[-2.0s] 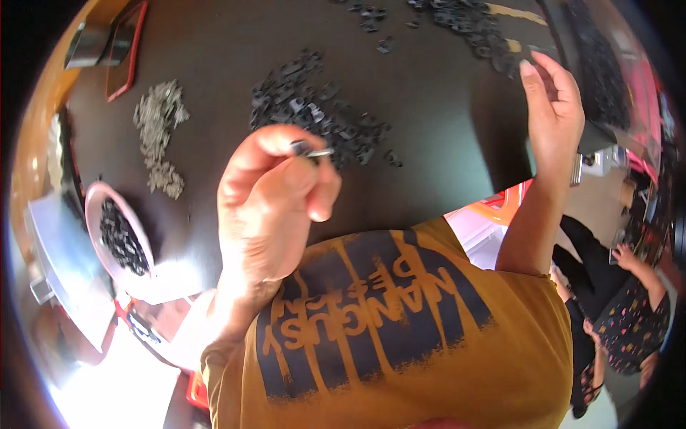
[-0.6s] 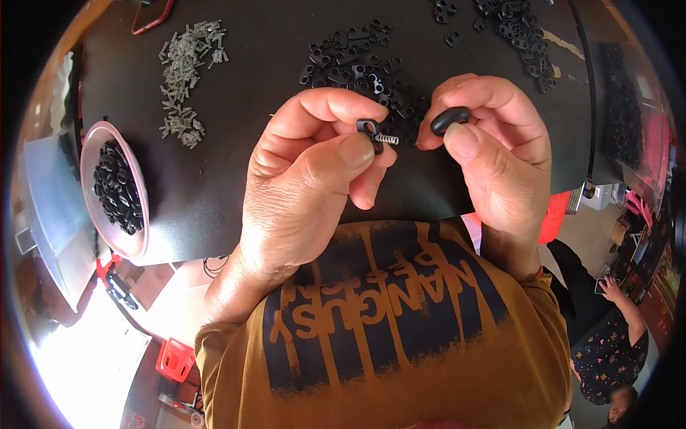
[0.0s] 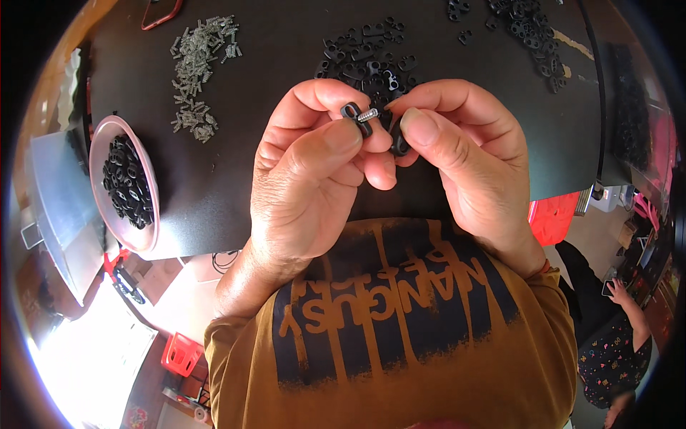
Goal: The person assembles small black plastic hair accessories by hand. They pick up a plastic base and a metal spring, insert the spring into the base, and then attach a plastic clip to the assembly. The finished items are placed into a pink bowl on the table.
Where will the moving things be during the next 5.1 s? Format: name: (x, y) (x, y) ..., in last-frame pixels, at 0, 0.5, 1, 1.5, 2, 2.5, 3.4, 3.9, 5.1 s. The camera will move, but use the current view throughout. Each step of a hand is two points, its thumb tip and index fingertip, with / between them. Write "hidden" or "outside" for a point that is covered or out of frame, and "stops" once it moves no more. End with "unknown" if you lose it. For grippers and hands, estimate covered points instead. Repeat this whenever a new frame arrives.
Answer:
black plastic base insert: (356, 118) (331, 119) (334, 121) (353, 129) (360, 139) (363, 138) (371, 144) (375, 144) (368, 143)
small metal spring: (368, 115) (339, 114) (342, 115) (364, 127) (379, 139) (377, 140) (380, 124) (381, 123) (368, 133)
black oval plastic shell: (399, 137) (392, 127) (388, 132) (393, 128) (400, 128) (393, 132) (380, 124) (381, 123) (368, 134)
left hand: (337, 125)/(351, 91) (313, 125)/(326, 104) (313, 123)/(331, 106) (334, 132)/(348, 104) (356, 152)/(357, 122) (359, 151)/(357, 120) (361, 172)/(355, 98) (364, 174)/(362, 95) (357, 168)/(343, 113)
right hand: (430, 125)/(401, 102) (407, 144)/(384, 98) (398, 148)/(380, 112) (407, 145)/(379, 98) (420, 142)/(398, 106) (418, 143)/(389, 108) (396, 163)/(378, 102) (394, 163)/(377, 88) (391, 156)/(361, 105)

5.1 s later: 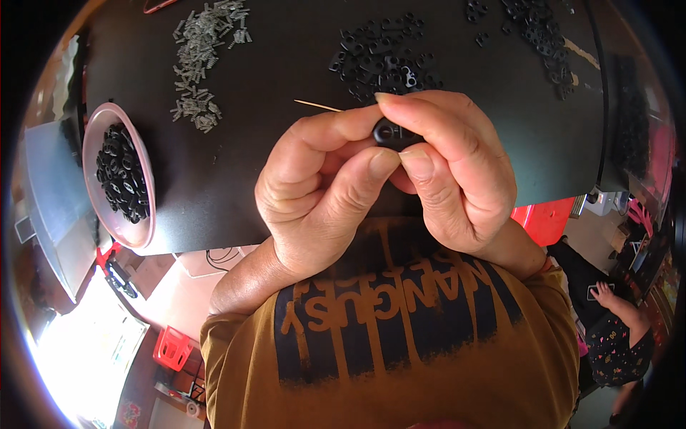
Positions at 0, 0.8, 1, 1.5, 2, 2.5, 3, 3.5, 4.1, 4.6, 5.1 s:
left hand: (381, 168)/(373, 109) (104, 218)/(80, 210) (209, 106)/(207, 76) (413, 55)/(415, 30) (466, 56)/(484, 27) (463, 94)/(492, 58) (449, 17)/outside (421, 11)/outside (415, 11)/outside outside outside
right hand: (419, 158)/(391, 103) (383, 196)/(368, 176) (381, 202)/(374, 181) (403, 195)/(391, 176) (406, 204)/(389, 176) (413, 207)/(394, 177) (405, 209)/(393, 183) (408, 203)/(392, 182) (409, 208)/(396, 184) (410, 208)/(398, 182) (415, 210)/(402, 183)

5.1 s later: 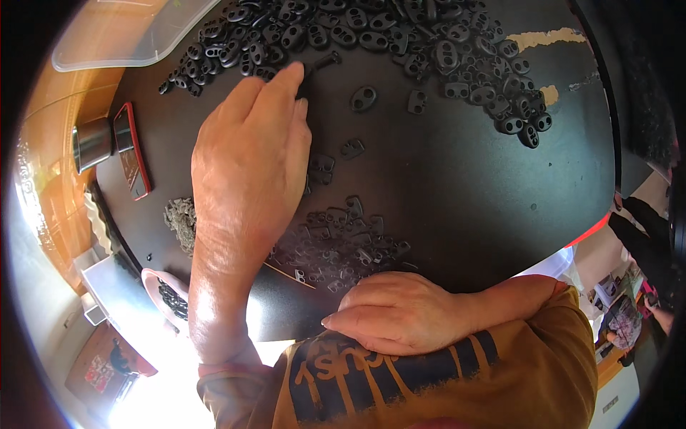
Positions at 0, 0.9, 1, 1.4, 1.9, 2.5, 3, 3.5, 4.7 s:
black oval plastic shell: hidden hidden hidden hidden hidden (392, 157) (345, 189) (291, 227) (435, 264)
left hand: (295, 115)/(296, 79) (385, 184)/(406, 138) (397, 156)/(422, 108) (385, 195)/(412, 152) (362, 205)/(393, 160) (329, 183)/(344, 156) (371, 166)/(386, 139) (282, 231)/(272, 189) (345, 192)/(348, 178)
right hand: (358, 338)/(343, 323) (356, 334)/(342, 322) (355, 334)/(342, 322) (355, 335)/(343, 322) (352, 337)/(341, 323) (354, 337)/(334, 320) (357, 339)/(342, 325) (364, 337)/(347, 326) (431, 270)/(438, 247)

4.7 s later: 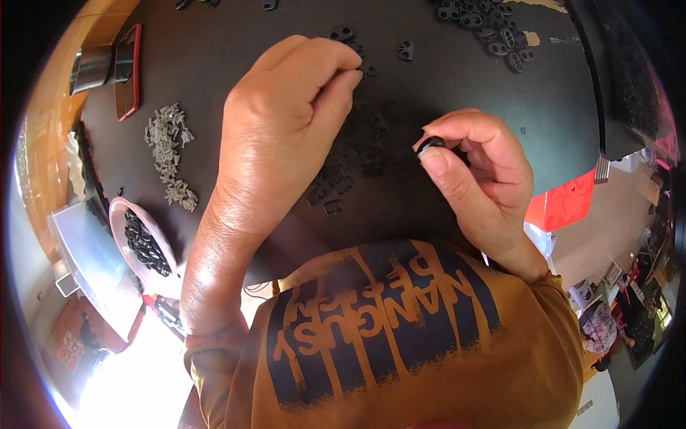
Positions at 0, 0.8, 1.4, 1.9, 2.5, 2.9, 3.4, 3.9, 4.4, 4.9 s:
black oval plastic shell: (431, 146) (422, 148) hidden hidden (407, 160) hidden hidden hidden (205, 111) hidden
black plastic base insert: hidden hidden hidden hidden hidden hidden (333, 126) (270, 235) (274, 263) (273, 272)
left hand: (340, 79)/(344, 65) (354, 126)/(377, 95) (465, 54)/(498, 28) (363, 89)/(392, 48) (405, 60)/(424, 44) (432, 97)/(452, 75) (318, 109)/(316, 108) (260, 241)/(267, 214) (270, 264)/(270, 255) (269, 272)/(268, 265)
right hand: (426, 159)/(433, 132) (419, 160)/(425, 137) (408, 171)/(417, 154) (410, 182)/(420, 164) (410, 181)/(418, 160) (411, 178)/(420, 158) (416, 168)/(420, 150) (296, 144)/(284, 129) (208, 116)/(208, 105) (185, 141)/(186, 130)

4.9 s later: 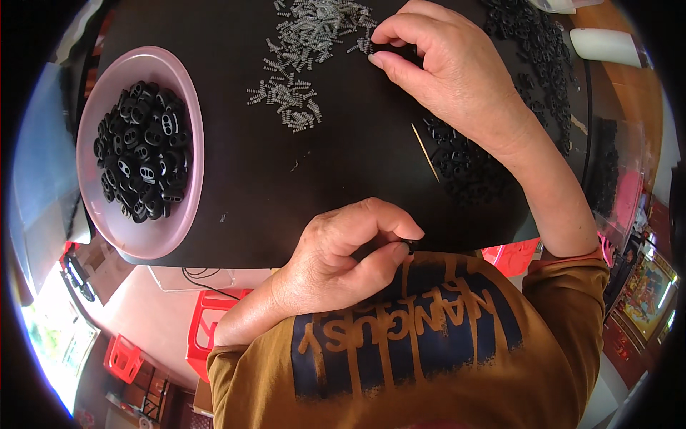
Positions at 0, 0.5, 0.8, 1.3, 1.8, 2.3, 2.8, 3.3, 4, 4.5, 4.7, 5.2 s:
black oval plastic shell: hidden hidden hidden hidden (428, 86) (428, 86) hidden hidden (422, 44) (448, 96) (463, 159) (471, 195)
black plastic base insert: (409, 246) (410, 246) (408, 242) (377, 212) (379, 183) (377, 185) (376, 182) (382, 183) (354, 168) (369, 194) (398, 199) (427, 197)
small metal spring: hidden hidden hidden hidden (394, 187) (390, 188) (389, 184) (381, 176) (371, 167) (386, 193) (415, 199) (444, 197)
left hand: (391, 247)/(412, 236) (394, 248)/(411, 239) (394, 244)/(411, 231) (368, 215)/(375, 194) (376, 195)/(374, 162) (376, 191)/(370, 158) (374, 188)/(369, 157) (379, 194)/(373, 168) (350, 175)/(347, 148) (360, 202)/(364, 165) (387, 205)/(389, 163) (425, 203)/(419, 168)
right hand: (388, 51)/(394, 43) (391, 44)/(398, 42) (384, 56)/(393, 47) (396, 71)/(391, 48) (418, 182)/(412, 137) (411, 186)/(405, 148) (411, 181)/(404, 148) (405, 183)/(399, 162) (426, 50)/(431, 38) (458, 85)/(435, 77) (499, 145)/(438, 122) (498, 192)/(460, 156)

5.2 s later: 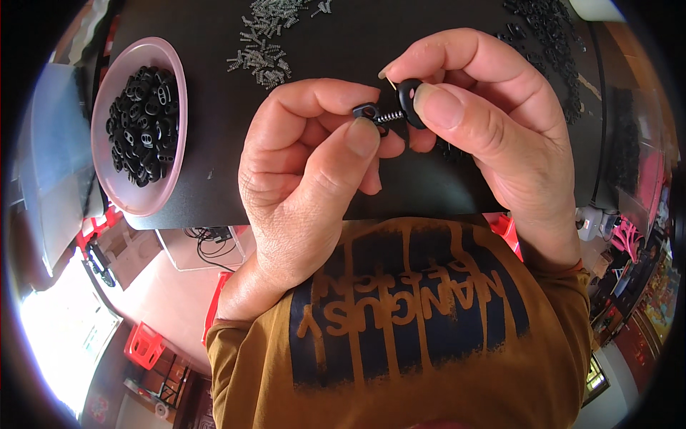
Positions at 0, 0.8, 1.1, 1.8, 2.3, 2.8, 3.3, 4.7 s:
black oval plastic shell: (412, 103) (396, 112) (399, 111) (410, 114) (416, 120) (407, 141) (289, 141) hidden
black plastic base insert: (370, 118) (374, 114) (385, 130) (401, 135) (412, 140) (407, 150) (297, 152) hidden
small metal spring: (390, 117) (398, 113) (401, 111) (410, 114) (416, 119) hidden hidden hidden
left hand: (362, 120)/(362, 92) (373, 132)/(370, 88) (381, 152)/(372, 79) (394, 171)/(384, 88) (404, 174)/(391, 100) (401, 174)/(394, 122) (264, 166)/(245, 122) (468, 48)/(471, 35)
right hand: (435, 89)/(395, 68) (426, 123)/(404, 83) (421, 148)/(397, 81) (421, 161)/(399, 73) (437, 162)/(401, 77) (432, 158)/(399, 106) (368, 196)/(342, 125) (402, 218)/(387, 183)

